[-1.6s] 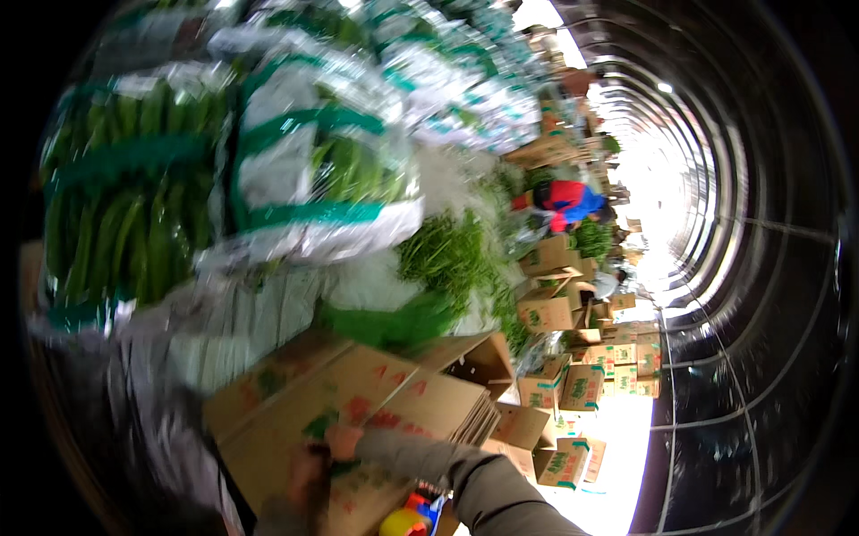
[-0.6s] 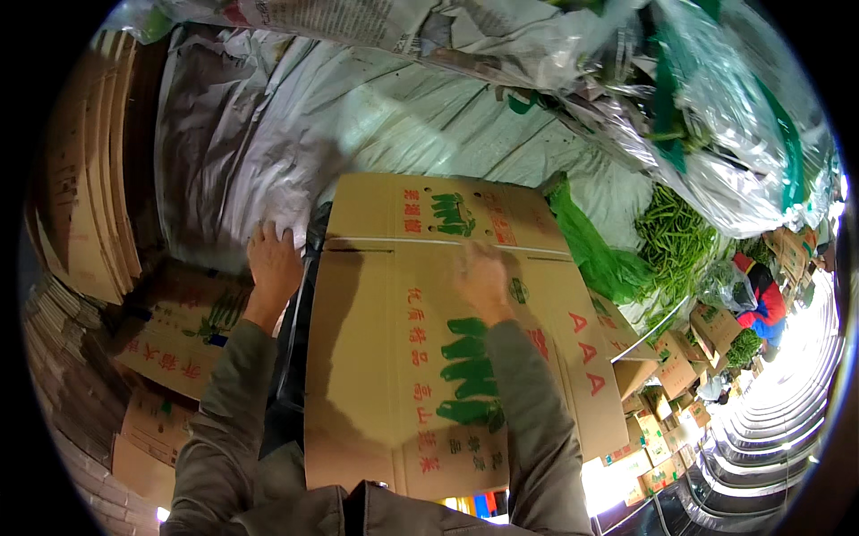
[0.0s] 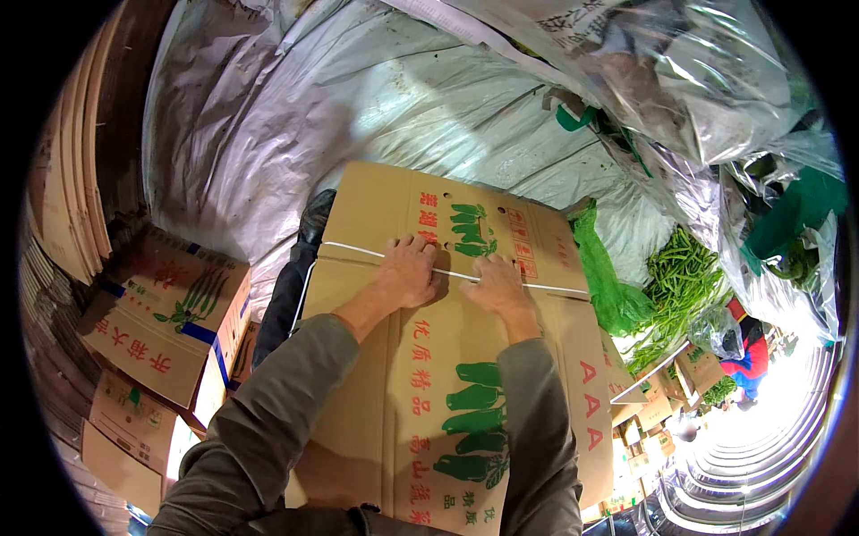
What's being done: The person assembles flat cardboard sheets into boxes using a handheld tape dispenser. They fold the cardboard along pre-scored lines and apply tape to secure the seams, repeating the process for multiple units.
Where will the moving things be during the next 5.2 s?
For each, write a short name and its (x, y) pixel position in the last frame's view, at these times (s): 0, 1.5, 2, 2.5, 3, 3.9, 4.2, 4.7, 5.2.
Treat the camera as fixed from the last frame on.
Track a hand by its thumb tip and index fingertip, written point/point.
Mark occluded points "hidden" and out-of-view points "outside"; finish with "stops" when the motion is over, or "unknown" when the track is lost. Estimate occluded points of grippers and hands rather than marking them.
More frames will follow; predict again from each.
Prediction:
white plastic packing strap: (452, 273) (475, 272) (477, 270) (486, 274) (479, 269) (461, 266) (452, 265) (462, 266) (459, 258)
left hand: (432, 272)/(428, 257) (428, 265)/(435, 258) (423, 262)/(431, 263) (416, 257)/(423, 258) (421, 255)/(432, 255) (438, 262)/(442, 260) (437, 265)/(442, 263) (431, 265)/(439, 268) (432, 258)/(437, 254)
right hand: (467, 283)/(480, 273) (443, 268)/(452, 268) (429, 271)/(434, 271) (425, 264)/(429, 261) (429, 260)/(431, 258) (481, 279)/(492, 274) (452, 268)/(464, 269) (446, 270)/(451, 269) (446, 263)/(453, 261)

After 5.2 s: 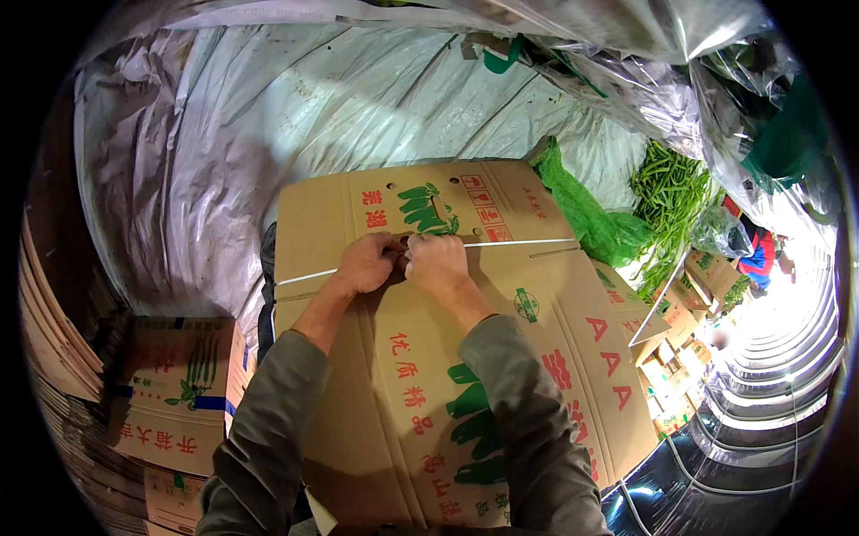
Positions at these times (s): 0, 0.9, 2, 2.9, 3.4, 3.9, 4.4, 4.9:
stack of flat cardboard boxes: (450, 342) (450, 342) (450, 342) (450, 342) (450, 342) (450, 342) (450, 342) (511, 302)
white plastic packing strap: (423, 249) (419, 253) (478, 245) (462, 252) (448, 249) (444, 248) (574, 238) (609, 237)
left hand: (395, 258)/(400, 252) (400, 254)/(404, 249) (399, 248)/(404, 249) (378, 258)/(387, 256) (361, 249)/(372, 250) (360, 243)/(366, 244) (375, 229)/(373, 231) (340, 269)/(335, 237)
right hand: (412, 258)/(418, 253) (429, 255)/(438, 254) (415, 252)/(424, 243) (385, 263)/(400, 251) (382, 258)/(383, 253) (378, 252)/(382, 252) (511, 220)/(512, 223) (441, 304)/(443, 284)

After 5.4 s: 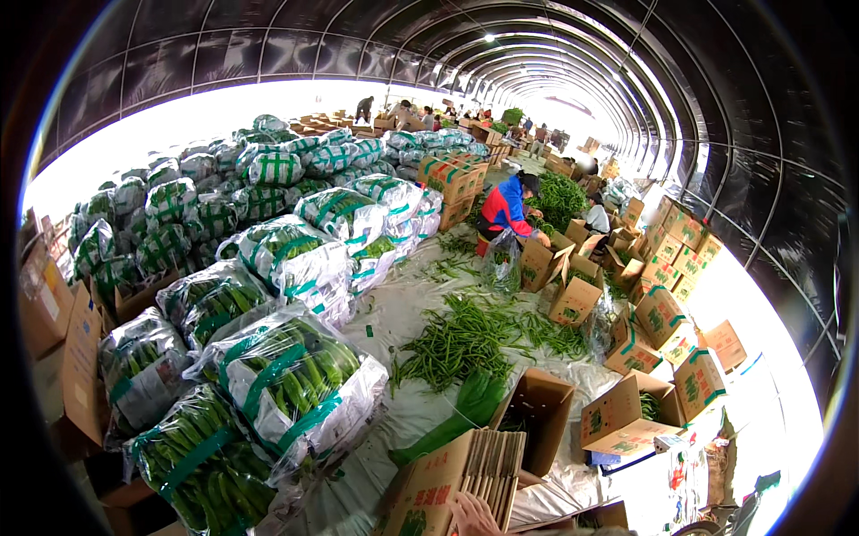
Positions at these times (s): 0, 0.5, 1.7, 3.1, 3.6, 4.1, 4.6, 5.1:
stack of flat cardboard boxes: (450, 485) (460, 489) (446, 520) (474, 456) (489, 406) (499, 401) (448, 430) (432, 453)
orange and blue tape dispenser with yellow roll: hidden outside (544, 413) outside (379, 430) (469, 376) (488, 309) (490, 305)
left hand: outside outside outside outside (370, 474)/(398, 466) (378, 481)/(390, 484) outside (351, 509)/(356, 493)
right hand: (434, 534)/(451, 501) outside/(441, 534) (529, 420)/(525, 419) outside (395, 424)/(391, 416) (473, 373)/(465, 375) (489, 331)/(483, 333) (480, 336)/(476, 340)

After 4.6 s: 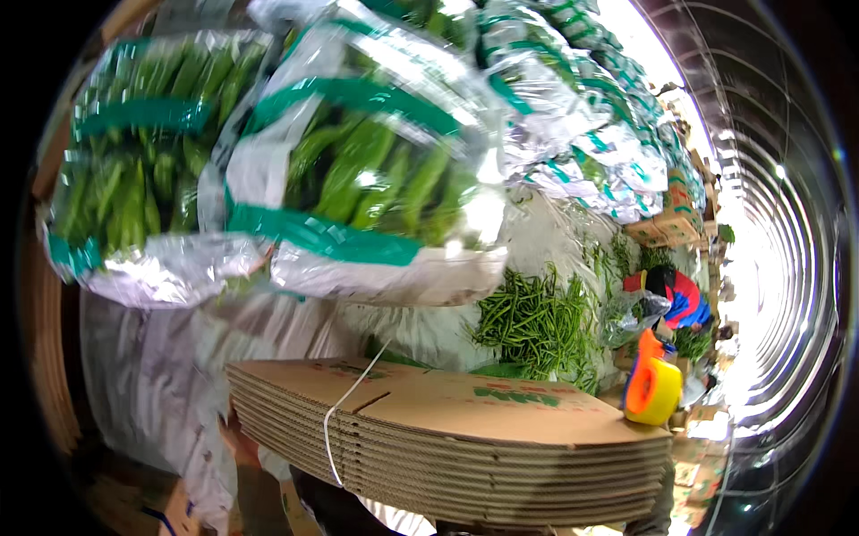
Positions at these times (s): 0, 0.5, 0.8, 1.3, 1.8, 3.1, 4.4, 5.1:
stack of flat cardboard boxes: (450, 435) (411, 434) (388, 421) (320, 449) (259, 338) (245, 337) (255, 325) (255, 325)
orange and blue tape dispenser with yellow roll: (651, 383) (671, 394) (678, 407) (597, 371) (544, 445) outside (477, 431) (454, 443)
single printed cardboard box: hidden hidden hidden hidden hidden (341, 387) (270, 428) (304, 453)
white plastic packing strap: (338, 409) (338, 409) (338, 409) (338, 409) (185, 331) hidden hidden hidden
left hand: (219, 413)/(234, 394) (249, 353)/(275, 346) (240, 352)/(262, 347) (95, 379)/(102, 371) (178, 376)/(173, 369) (227, 375)/(223, 361) (308, 459)/(277, 429) (106, 451)/(106, 436)
right hand: (621, 401)/(613, 394) (611, 395)/(602, 391) (601, 386)/(590, 385) (572, 373)/(558, 374) (561, 433)/(552, 416) outside (484, 440)/(477, 427) (455, 442)/(447, 437)

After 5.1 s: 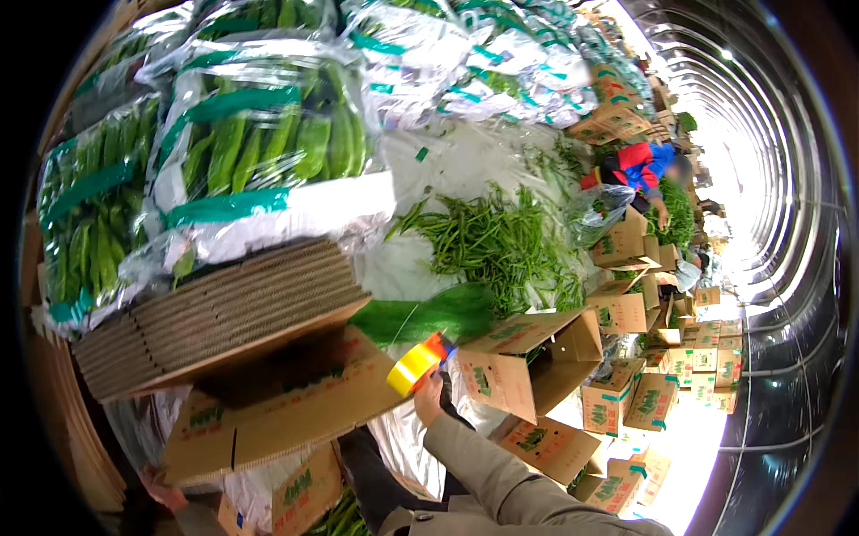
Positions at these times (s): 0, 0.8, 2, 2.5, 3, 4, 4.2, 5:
orange and blue tape dispenser with yellow roll: (420, 364) (584, 465) (552, 465) (546, 476) (556, 475) (486, 467) (463, 454) (491, 451)
single printed cardboard box: (289, 409) (485, 438) (469, 412) (472, 438) (490, 439) (455, 419) (462, 417) (471, 417)
left hand: (139, 475)/(138, 463) (379, 449)/(340, 397) (408, 348)/(412, 317) (372, 416)/(367, 409) (381, 435)/(378, 430) (442, 405)/(436, 376) (443, 438)/(431, 411) (463, 383)/(471, 363)
right hand: (420, 363)/(413, 361) (576, 462)/(568, 449) (552, 463)/(546, 454) (557, 476)/(555, 465) (562, 474)/(560, 462) (481, 462)/(480, 453) (472, 449)/(470, 439) (531, 424)/(531, 415)

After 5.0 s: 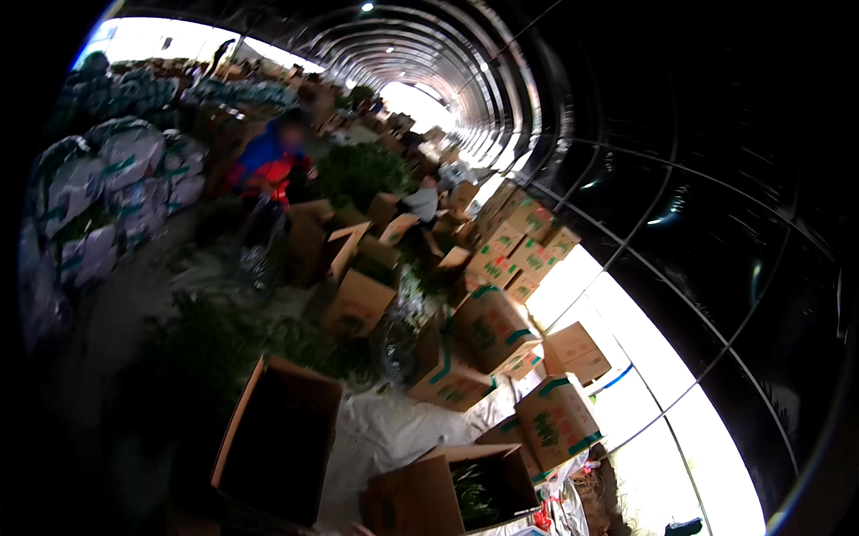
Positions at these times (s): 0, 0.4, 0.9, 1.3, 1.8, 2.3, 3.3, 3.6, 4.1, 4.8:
left hand: outside/(180, 534) outside outside outside outside outside outside outside outside (146, 534)/(149, 533)
right hand: (318, 535)/(313, 524) outside (320, 533)/(318, 518) outside outside outside outside outside outside outside

